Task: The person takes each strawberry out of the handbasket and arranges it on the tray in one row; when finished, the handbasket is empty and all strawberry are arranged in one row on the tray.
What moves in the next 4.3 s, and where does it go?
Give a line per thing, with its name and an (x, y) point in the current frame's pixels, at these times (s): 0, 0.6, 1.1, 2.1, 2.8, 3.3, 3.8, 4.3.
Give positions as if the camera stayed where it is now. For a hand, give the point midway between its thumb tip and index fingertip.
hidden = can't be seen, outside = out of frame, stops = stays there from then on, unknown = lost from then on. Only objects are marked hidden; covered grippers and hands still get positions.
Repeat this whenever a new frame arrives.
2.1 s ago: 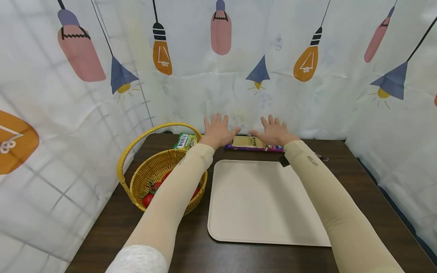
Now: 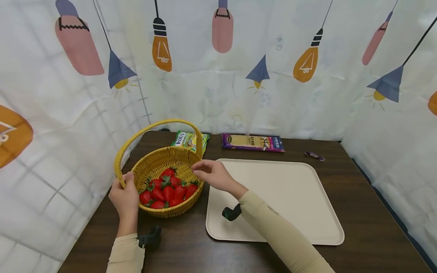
red strawberry: (175, 202) (175, 202) (175, 202) (172, 206) (190, 181) (213, 178) (218, 180) (219, 181)
right hand: (185, 172) (160, 184) (161, 203) (163, 208) (181, 179) (205, 176) (210, 178) (210, 180)

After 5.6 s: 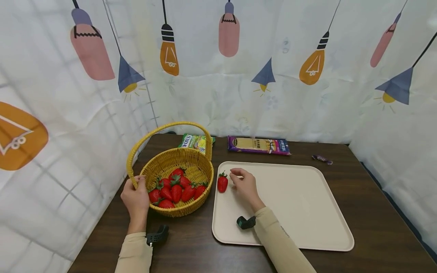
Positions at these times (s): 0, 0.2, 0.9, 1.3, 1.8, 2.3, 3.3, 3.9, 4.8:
red strawberry: (167, 204) (167, 204) (167, 204) (167, 204) (167, 204) (167, 205) (186, 181) (214, 177) (236, 174)
right hand: (223, 175) (223, 171) (169, 183) (159, 194) (158, 206) (159, 208) (177, 182) (206, 169) (229, 168)

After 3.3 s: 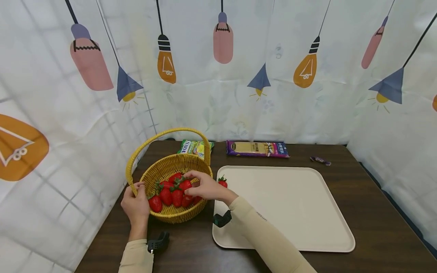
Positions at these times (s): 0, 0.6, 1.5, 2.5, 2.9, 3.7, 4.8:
red strawberry: (184, 185) (212, 181) (234, 177) (238, 184) (237, 187) (232, 188) (233, 185)
right hand: (176, 186) (204, 173) (228, 172) (230, 180) (229, 184) (226, 185) (223, 171)

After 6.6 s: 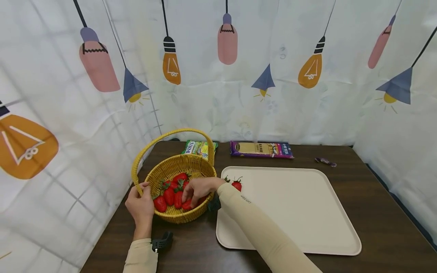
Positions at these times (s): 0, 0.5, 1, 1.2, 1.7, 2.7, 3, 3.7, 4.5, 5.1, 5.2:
red strawberry: (188, 203) (189, 206) (184, 208) (183, 208) (181, 200) (212, 179) (227, 174) (252, 167) (257, 181) (252, 187) (252, 186)
right hand: (179, 207) (182, 211) (177, 212) (176, 214) (174, 203) (206, 178) (223, 166) (247, 165) (251, 177) (244, 185) (244, 184)

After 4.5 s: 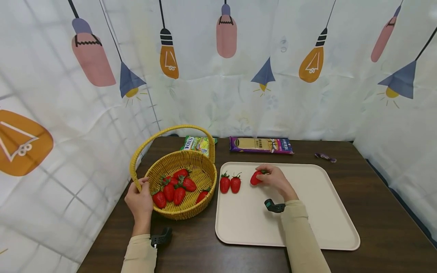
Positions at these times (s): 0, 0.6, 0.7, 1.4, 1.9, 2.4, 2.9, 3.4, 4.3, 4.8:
red strawberry: (257, 178) (252, 184) (251, 183) (247, 184) stops
right hand: (251, 174) (244, 182) (243, 180) (241, 181) (240, 182) (242, 179) (237, 166) (202, 173) (181, 187) (185, 200)

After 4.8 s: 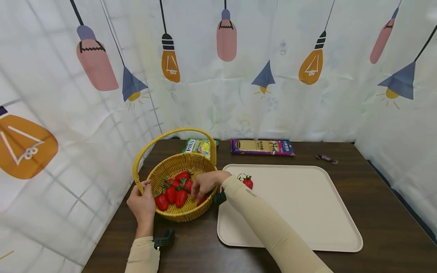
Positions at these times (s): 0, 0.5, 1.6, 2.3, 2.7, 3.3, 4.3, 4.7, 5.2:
red strawberry: (203, 199) (200, 201) (190, 205) (191, 187) (201, 180) (218, 180) (257, 168) (268, 170) (269, 180)
right hand: (187, 202) (190, 204) (181, 210) (182, 190) (193, 182) (211, 178) (253, 166) (264, 168) (263, 175)

